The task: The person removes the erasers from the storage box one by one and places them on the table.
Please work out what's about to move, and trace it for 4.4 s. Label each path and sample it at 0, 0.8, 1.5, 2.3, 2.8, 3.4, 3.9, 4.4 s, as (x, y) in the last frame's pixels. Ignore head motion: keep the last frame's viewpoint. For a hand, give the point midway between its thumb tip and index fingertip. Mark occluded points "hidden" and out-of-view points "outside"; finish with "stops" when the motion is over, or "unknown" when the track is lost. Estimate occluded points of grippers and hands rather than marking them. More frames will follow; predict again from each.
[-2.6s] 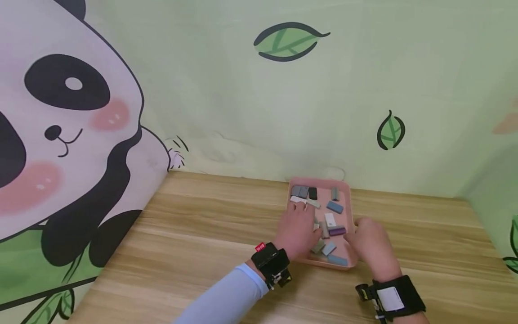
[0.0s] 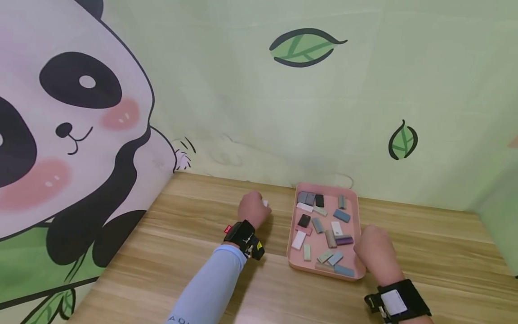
pale green eraser: (308, 253) (308, 253) (308, 253) hidden hidden hidden (281, 204) (251, 198)
left hand: (262, 203) (262, 206) (298, 221) (308, 244) (308, 245) (307, 244) (277, 202) (248, 195)

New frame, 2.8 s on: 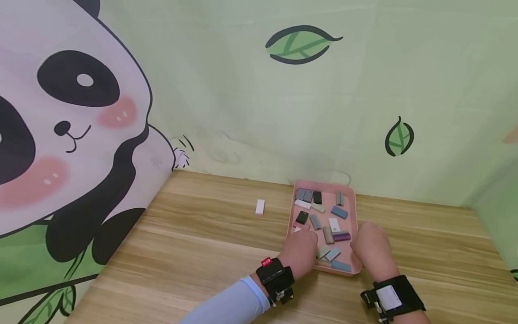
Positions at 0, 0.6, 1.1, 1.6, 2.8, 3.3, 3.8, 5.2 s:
pale green eraser: hidden hidden (279, 201) (250, 195) (248, 200) (246, 205) stops
left hand: (306, 242) (305, 241) (274, 199) (247, 193) (248, 199) (279, 199) (308, 233) (302, 233)

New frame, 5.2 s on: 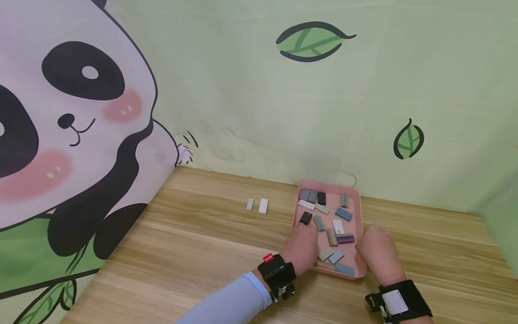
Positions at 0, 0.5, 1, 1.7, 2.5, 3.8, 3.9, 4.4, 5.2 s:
white eraser: hidden hidden (315, 239) (247, 191) (241, 197) (239, 202) stops
left hand: (306, 234) (305, 238) (306, 233) (244, 190) (239, 201) (300, 215) (306, 219) (322, 243) (319, 253)

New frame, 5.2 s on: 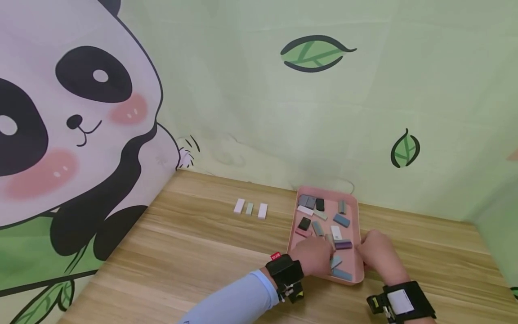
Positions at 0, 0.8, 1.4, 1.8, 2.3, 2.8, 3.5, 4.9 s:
gray-green eraser: hidden hidden (313, 237) (290, 210) (244, 190) (229, 198) (231, 201) (229, 204)
left hand: (318, 258) (313, 248) (310, 234) (288, 208) (247, 188) (230, 196) (230, 198) (323, 247)

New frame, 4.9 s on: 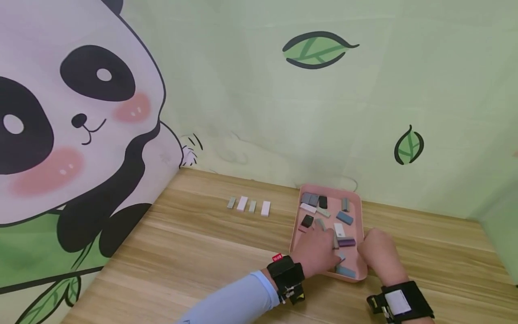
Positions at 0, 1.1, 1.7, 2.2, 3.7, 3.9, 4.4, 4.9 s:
light blue eraser: (342, 257) hidden hidden (313, 232) (226, 194) (224, 194) (222, 197) (222, 199)
left hand: (326, 244) (320, 241) (308, 242) (307, 228) (226, 192) (225, 194) (225, 194) (249, 183)

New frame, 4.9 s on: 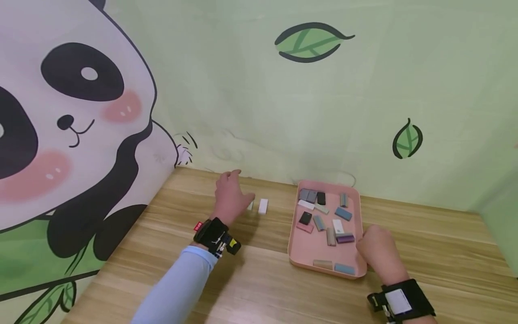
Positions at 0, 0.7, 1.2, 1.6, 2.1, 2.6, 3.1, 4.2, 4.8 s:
tan eraser: (323, 264) (323, 264) (323, 264) (328, 265) (324, 251) (318, 252) (291, 208) hidden hidden
left hand: (245, 181) (316, 226) (324, 246) (323, 249) (317, 251) (309, 247) (289, 206) (256, 217) (260, 215)

